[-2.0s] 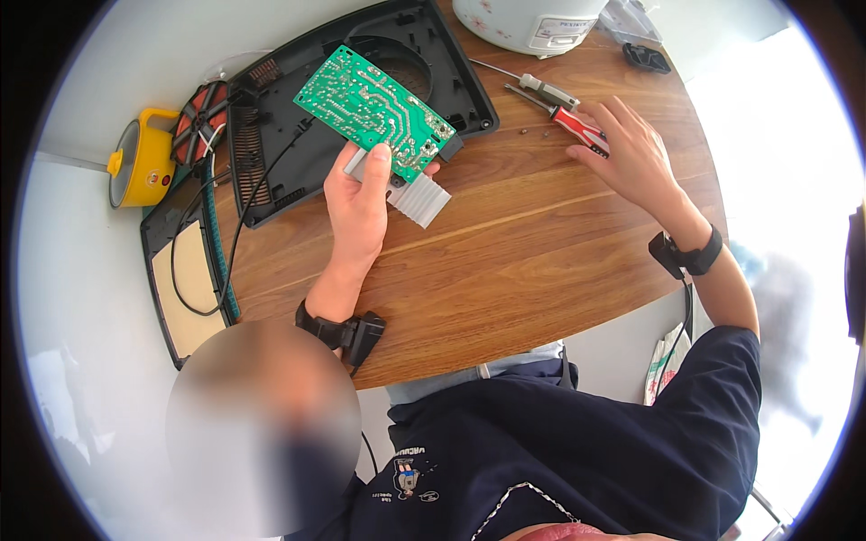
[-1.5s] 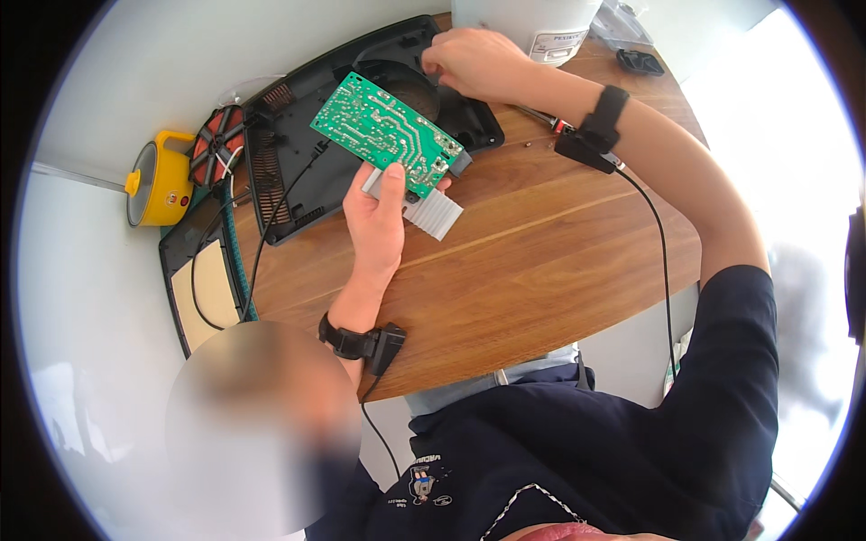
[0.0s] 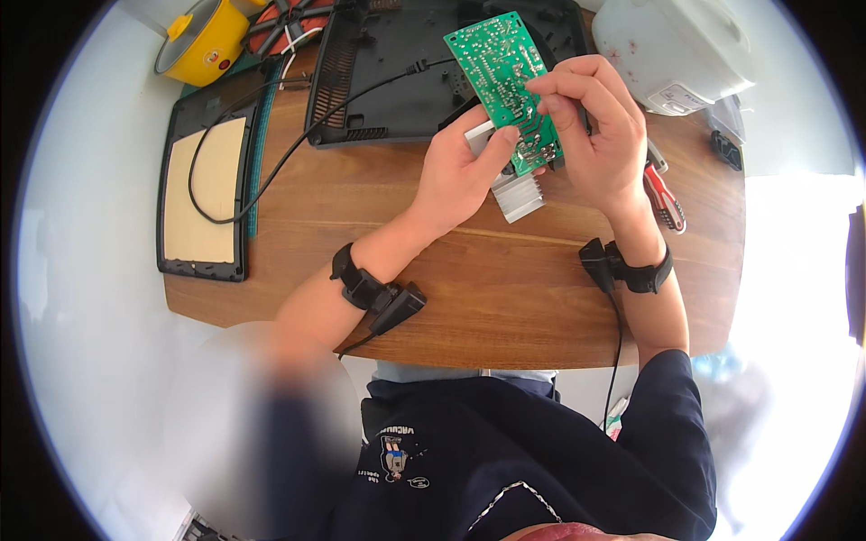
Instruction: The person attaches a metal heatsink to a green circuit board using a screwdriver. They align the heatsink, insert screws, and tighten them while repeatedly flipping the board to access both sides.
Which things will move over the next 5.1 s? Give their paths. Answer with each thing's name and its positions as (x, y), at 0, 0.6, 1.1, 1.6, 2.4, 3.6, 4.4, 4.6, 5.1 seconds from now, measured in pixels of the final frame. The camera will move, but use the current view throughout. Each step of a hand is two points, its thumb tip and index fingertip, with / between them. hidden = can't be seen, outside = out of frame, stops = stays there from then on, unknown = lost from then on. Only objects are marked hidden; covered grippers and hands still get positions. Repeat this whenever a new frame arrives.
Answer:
stars-and-stripes handled screwdriver: (658, 188) (658, 188) (658, 188) (658, 188) (658, 188) (658, 188) (702, 177) (686, 167) (629, 137)
small metal screw: (530, 91) (510, 116) (509, 120) (512, 121) (512, 124) hidden hidden hidden (520, 116)
right hand: (549, 96)/(537, 85) (525, 116)/(523, 109) (520, 116)/(517, 110) (525, 121)/(521, 114) (524, 121)/(523, 115) (634, 84)/(633, 79) (704, 199)/(722, 184) (728, 194)/(767, 164) (688, 150)/(754, 91)

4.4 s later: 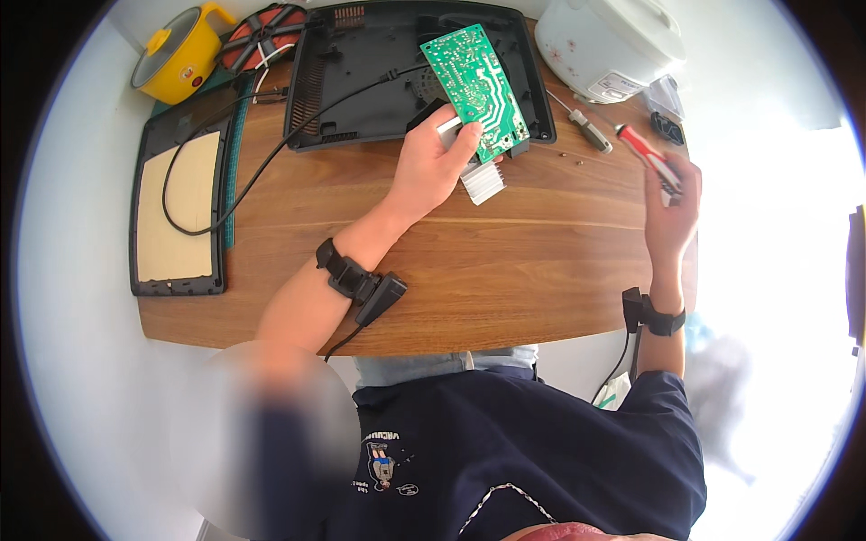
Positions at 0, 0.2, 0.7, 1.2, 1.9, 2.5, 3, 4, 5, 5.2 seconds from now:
stars-and-stripes handled screwdriver: (643, 149) (626, 133) (583, 106) (582, 106) (571, 111) (551, 129) (549, 127) (537, 127) (547, 130) (548, 118)
small metal screw: hidden hidden (477, 115) (472, 113) (469, 114) (455, 120) (453, 122) (449, 124) (455, 121) (457, 119)
left hand: (480, 126)/(490, 118) (482, 125)/(491, 118) (480, 128)/(491, 123) (481, 126)/(492, 120) (479, 126)/(491, 118) (480, 125)/(492, 118) (480, 125)/(492, 117) (481, 127)/(488, 117) (480, 128)/(476, 99) (481, 126)/(477, 98)
right hand: (648, 170)/(663, 154) (665, 151)/(696, 123) (620, 110)/(671, 62) (615, 108)/(669, 62) (587, 114)/(634, 47) (559, 170)/(601, 73) (569, 155)/(600, 65) (562, 154)/(595, 53) (550, 171)/(589, 66) (576, 145)/(599, 48)

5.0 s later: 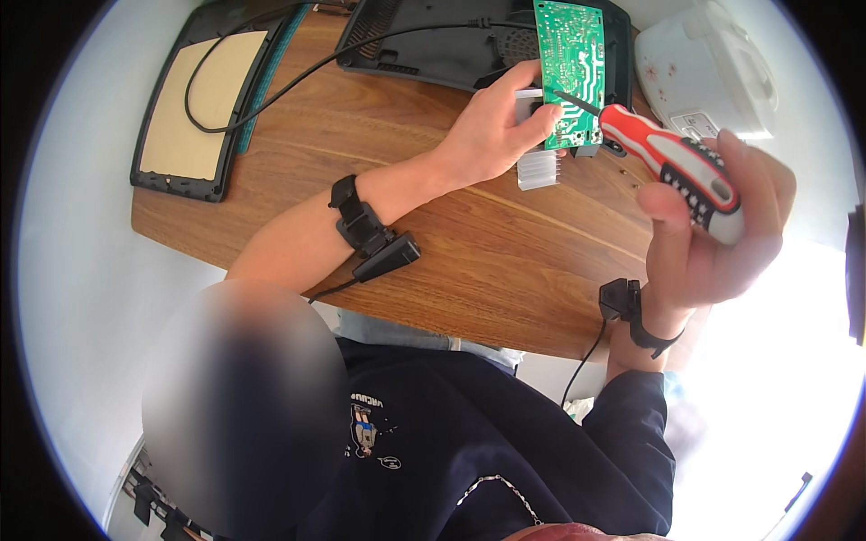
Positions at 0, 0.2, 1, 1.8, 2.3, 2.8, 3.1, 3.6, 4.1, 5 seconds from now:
green circuit board with metal heatsink: (568, 81) (568, 80) (561, 84) (551, 74) (545, 71) (547, 55) (569, 27) outside outside (624, 38)
stars-and-stripes handled screwdriver: (655, 149) (665, 138) (679, 143) (697, 161) (694, 151) (789, 208) (717, 157) (649, 173) (667, 168) (675, 156)
small metal screw: (556, 93) (560, 92) (610, 99) (607, 88) (582, 80) hidden hidden hidden hidden hidden
left hand: (557, 113)/(561, 82) (559, 111)/(563, 81) (557, 109)/(564, 82) (545, 96)/(548, 67) (538, 87)/(537, 61) (534, 70)/(539, 53) outside/(559, 13) outside outside (605, 74)/(607, 72)
right hand: (644, 195)/(720, 107) (685, 182)/(738, 95) (679, 181)/(736, 127) (687, 212)/(767, 168) (713, 179)/(775, 154) (800, 237)/(842, 236) (684, 130)/(715, 106) (600, 135)/(645, 105) (590, 157)/(662, 101) (701, 89)/(694, 90)

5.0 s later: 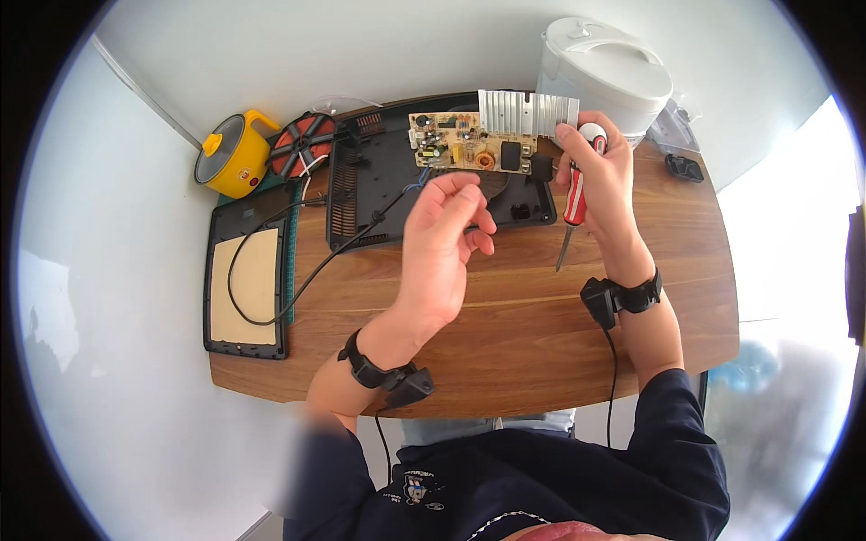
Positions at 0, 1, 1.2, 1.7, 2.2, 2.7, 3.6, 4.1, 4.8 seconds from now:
green circuit board with metal heatsink: (484, 138) (462, 161) (463, 162) (467, 156) (467, 156) (466, 157) (463, 157) (448, 142) (430, 127)
stars-and-stripes handled screwdriver: (575, 197) (563, 211) (565, 210) (564, 207) (565, 205) (565, 207) (562, 209) (556, 212) (542, 230)
left hand: (468, 190)/(480, 180) (479, 184)/(499, 182) (484, 186)/(499, 183) (484, 187)/(493, 192) (485, 190)/(489, 201) (485, 189)/(489, 200) (483, 191)/(484, 204) (455, 176)/(458, 187) (413, 158)/(423, 165)
right hand: (559, 127)/(561, 130) (547, 135)/(545, 141) (548, 136)/(546, 141) (548, 138)/(549, 139) (550, 135)/(549, 137) (550, 135)/(548, 137) (545, 137)/(543, 139) (531, 147)/(534, 149) (499, 174)/(501, 174)

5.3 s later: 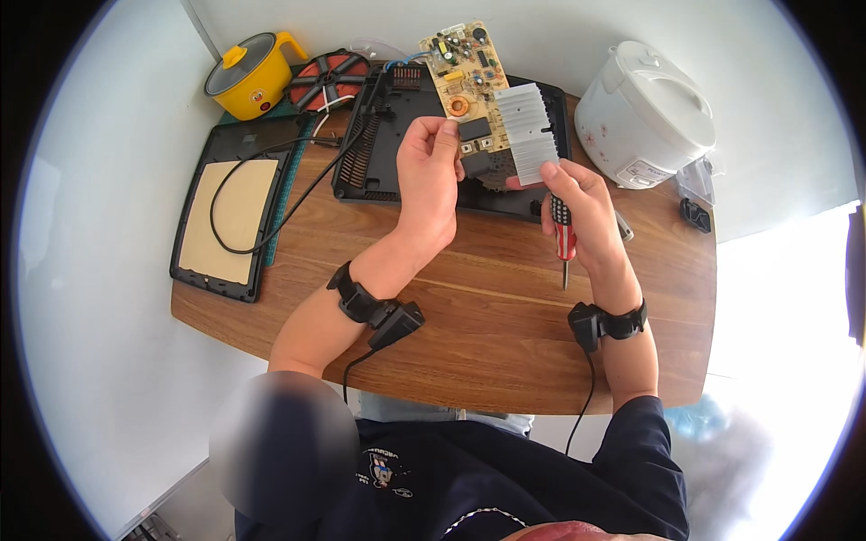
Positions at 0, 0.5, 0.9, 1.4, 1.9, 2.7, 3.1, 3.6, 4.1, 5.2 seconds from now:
green circuit board with metal heatsink: (480, 95) (479, 97) (478, 93) (478, 91) (483, 93) (458, 110) (469, 118) (469, 118) (476, 127) (478, 131)
stars-and-stripes handled screwdriver: (564, 234) (559, 240) (557, 241) (557, 236) (568, 231) (538, 226) (534, 233) (525, 264) (493, 285) (487, 273)
left hand: (449, 120)/(458, 130) (441, 118)/(454, 128) (439, 119)/(452, 126) (445, 119)/(456, 129) (458, 129)/(469, 132) (496, 145)/(499, 141) (495, 156)/(496, 143) (479, 158)/(486, 144) (476, 166)/(483, 150) (478, 171)/(485, 155)
right hand: (546, 161)/(522, 174) (537, 168)/(518, 190) (535, 169)/(515, 184) (544, 164)/(525, 167) (559, 164)/(549, 166) (513, 210)/(519, 182) (500, 227)/(507, 204) (474, 274)/(484, 263) (441, 305)/(451, 286) (439, 293)/(435, 269)

